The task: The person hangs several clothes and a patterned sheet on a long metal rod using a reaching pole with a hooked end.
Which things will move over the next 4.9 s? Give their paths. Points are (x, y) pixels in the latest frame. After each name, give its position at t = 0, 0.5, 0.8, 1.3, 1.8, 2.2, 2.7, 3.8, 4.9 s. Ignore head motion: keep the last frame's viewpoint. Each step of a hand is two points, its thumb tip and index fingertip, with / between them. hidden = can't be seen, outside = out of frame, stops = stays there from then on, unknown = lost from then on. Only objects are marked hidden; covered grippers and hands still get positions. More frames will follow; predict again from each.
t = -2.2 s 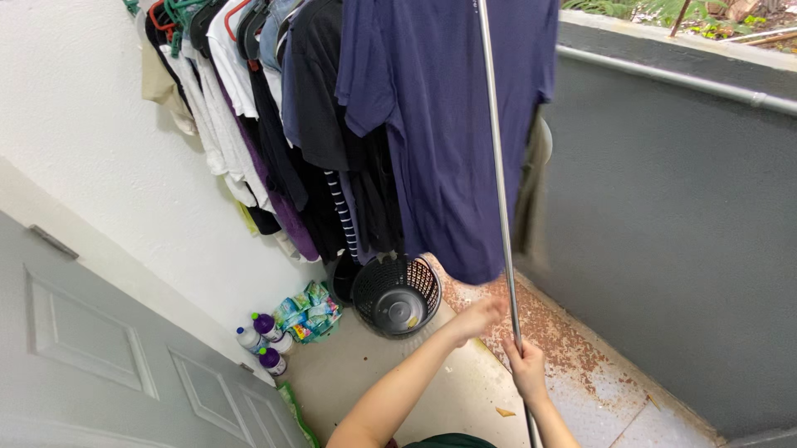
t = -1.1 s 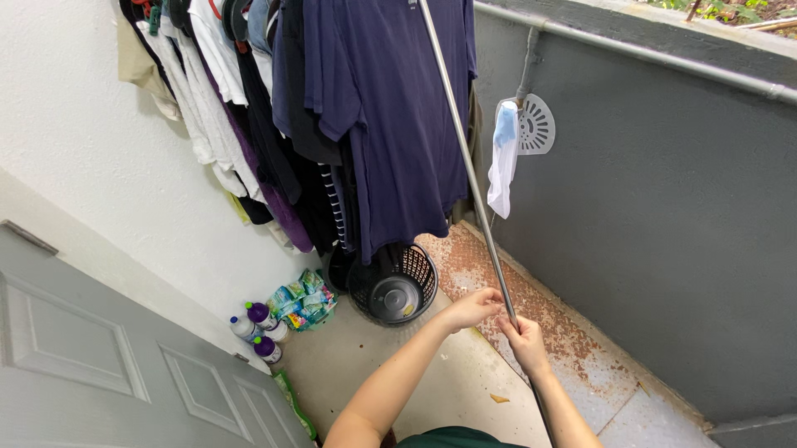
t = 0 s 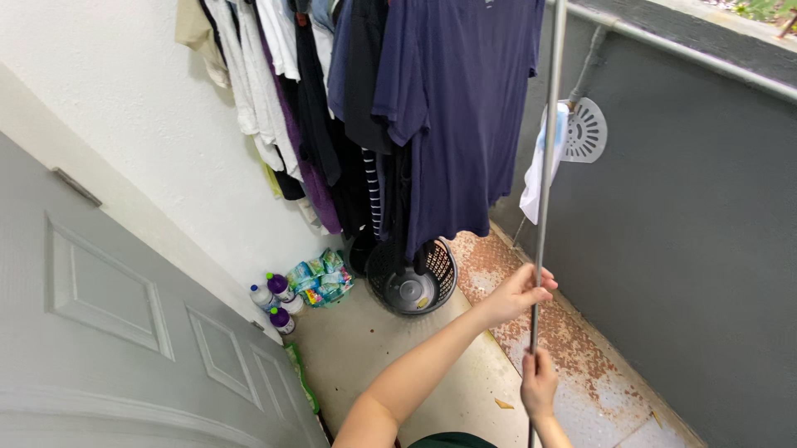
long metal reaching pole: (542, 230) (429, 225) (523, 224) (782, 356) outside outside outside outside hidden
left hand: (548, 289)/(551, 278) (443, 266)/(444, 272) (518, 278)/(523, 287) (753, 365)/(796, 339) outside outside outside unknown
right hand: (527, 354)/(527, 348) (437, 345)/(438, 341) (476, 376)/(476, 378) (567, 430)/(562, 447) outside/(621, 443) outside outside outside unknown

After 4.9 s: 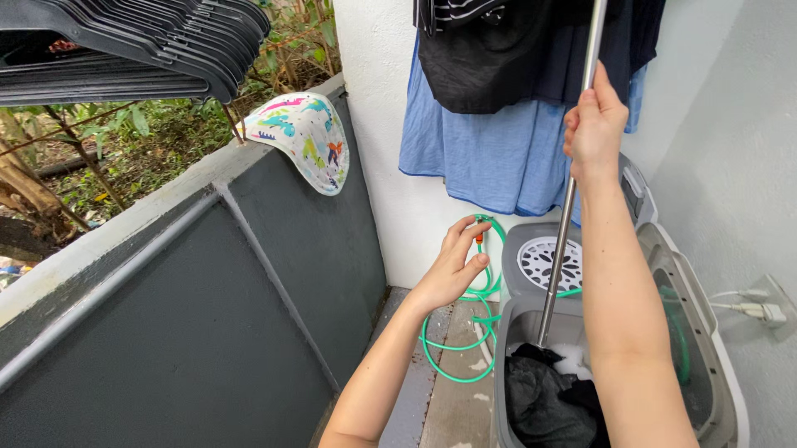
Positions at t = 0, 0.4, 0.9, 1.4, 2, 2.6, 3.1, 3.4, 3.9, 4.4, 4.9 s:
long metal reaching pole: (575, 168) (582, 155) (596, 175) (464, 213) (335, 299) (292, 314) (295, 312) (331, 294) (454, 207) (532, 177) (557, 148)
red clip hanger with beige and patterned garments: hidden hidden hidden (528, 68) (269, 190) (165, 227) (128, 241) (203, 264) stops
left hand: (488, 256)/(487, 225) (493, 250)/(491, 222) (507, 248)/(505, 223) (486, 237)/(474, 199) (356, 342)/(366, 350) (324, 361)/(340, 364) (365, 388)/(378, 391) (394, 401)/(407, 401) (466, 231)/(431, 196) (503, 235)/(481, 203) (499, 230)/(477, 199)
right hand: (588, 91)/(591, 58) (595, 88)/(599, 52) (590, 182)/(600, 154) (474, 321)/(473, 292) (390, 406)/(392, 422) (369, 416)/(374, 418) (398, 431)/(400, 433) outside (457, 308)/(452, 315) (533, 188)/(517, 186) (564, 133)/(545, 136)

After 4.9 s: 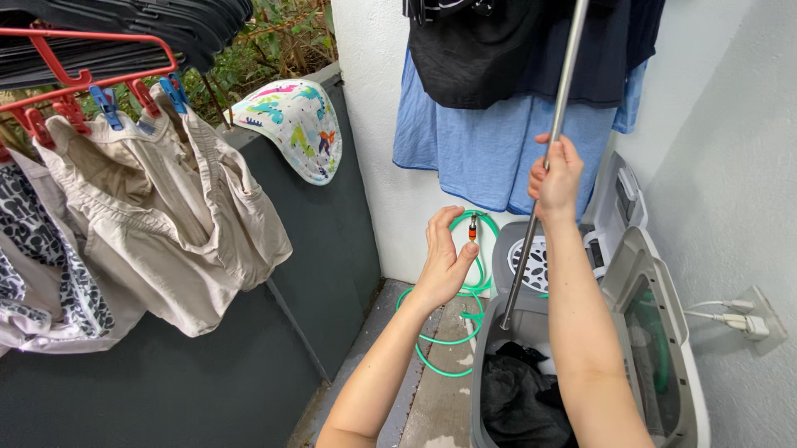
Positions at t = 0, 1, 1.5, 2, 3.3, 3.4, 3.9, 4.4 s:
long metal reaching pole: (550, 156) (397, 255) (306, 304) (301, 315) (517, 182) (526, 179) (532, 169) (537, 163)
blue denim jacket on a black hanger: hidden hidden (164, 188) (95, 219) (114, 142) stops
left hand: (479, 244)/(459, 208) (396, 308)/(412, 299) (330, 345)/(330, 341) (301, 323)/(304, 318) (498, 255)/(487, 217) (498, 253)/(487, 216) (496, 238)/(488, 206) (492, 229)/(483, 199)
right hand: (558, 140)/(538, 142) (431, 371)/(405, 362) (385, 402)/(385, 415) (375, 391)/(384, 401) (518, 177)/(505, 167) (531, 146)/(516, 139) (533, 140)/(522, 131) (548, 108)/(527, 107)

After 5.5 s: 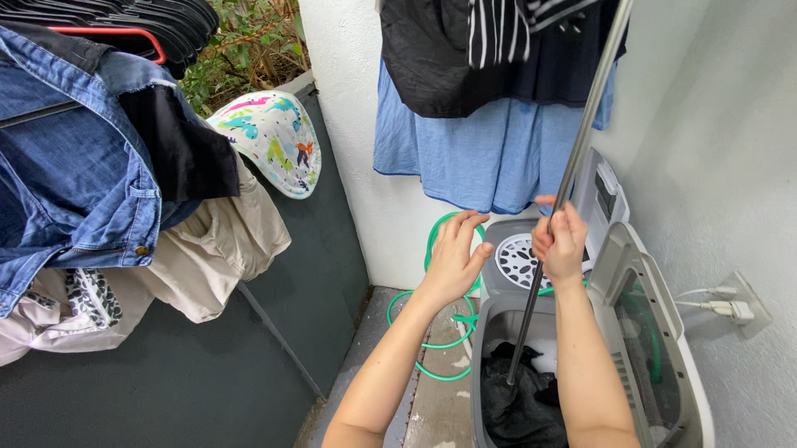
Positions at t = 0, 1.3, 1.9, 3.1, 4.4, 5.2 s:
long metal reaching pole: (567, 187) (311, 312) (277, 310) (416, 250) (550, 165) (519, 128)
blue clip hanger with striped and green clothes: (523, 27) (209, 240) (82, 259) (79, 247) stops
red clip hanger with black garments and blue shorts: (436, 68) (436, 68) (436, 68) (436, 68) (436, 68) (467, 57)
left hand: (492, 245)/(484, 216) (351, 415)/(350, 406) (322, 377)/(321, 369) (425, 335)/(413, 291) (455, 300)/(446, 267) (444, 292)/(438, 269)
right hand: (560, 210)/(540, 202) outside (396, 447)/outside (424, 413)/(415, 415) (549, 135)/(545, 118) (516, 121)/(511, 110)

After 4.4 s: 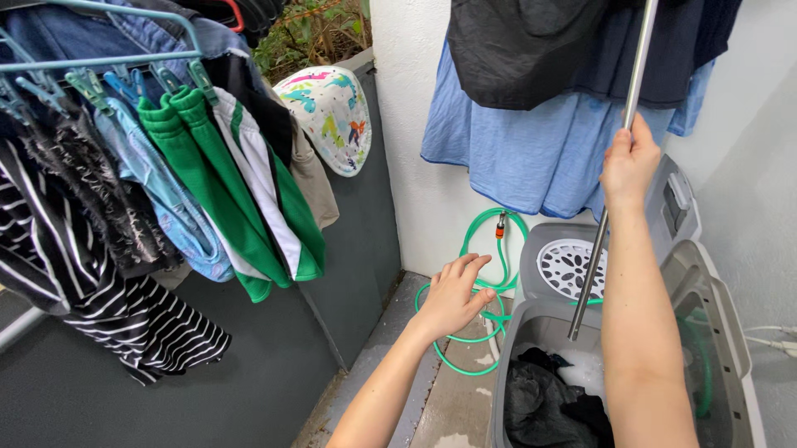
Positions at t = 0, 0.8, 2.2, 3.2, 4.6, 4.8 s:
long metal reaching pole: (619, 162) (588, 118) (637, 152) (527, 185) (383, 303) (339, 296)
red clip hanger with black garments and blue shorts: (523, 52) (539, 36) (585, 53) (433, 31) (287, 235) (243, 235)
left hand: (494, 293)/(488, 258) (480, 283)/(477, 259) (511, 282)/(512, 268) (465, 290)/(468, 275) (229, 327)/(202, 311) (187, 339)/(164, 327)
right hand: (623, 128)/(622, 109) (586, 110)/(581, 97) (627, 182)/(617, 171) (523, 225)/(517, 213) (429, 418)/(425, 424) (412, 419)/(414, 429)

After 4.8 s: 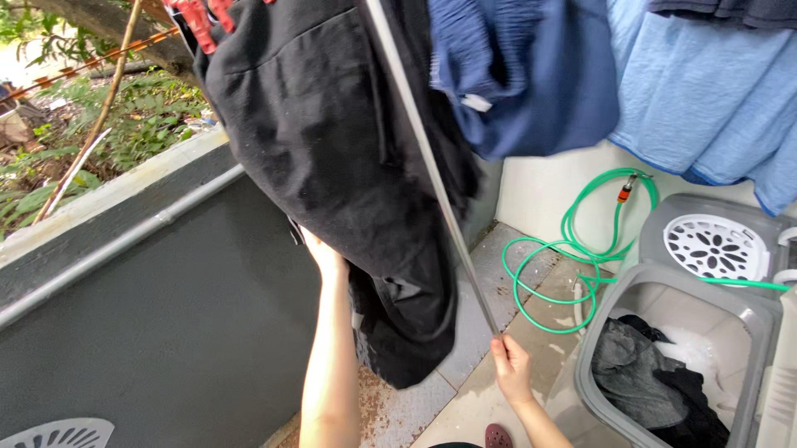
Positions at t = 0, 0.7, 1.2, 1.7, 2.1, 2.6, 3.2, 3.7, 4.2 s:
long metal reaching pole: (448, 218) (432, 200) (502, 180) outside outside outside outside outside outside
red clip hanger with black garments and blue shorts: (386, 137) (345, 129) (334, 117) stops
left hand: (326, 217)/(309, 203) (267, 222)/(256, 223) (430, 236)/(420, 219) (600, 221)/(597, 204) (616, 200)/(608, 184) (619, 195)/(611, 182) (618, 195)/(611, 182) (621, 188)/(613, 173) (654, 214)/(652, 195)
right hand: (495, 341)/(494, 351) (497, 348)/(499, 359) (521, 337)/(516, 340) outside outside outside outside outside outside

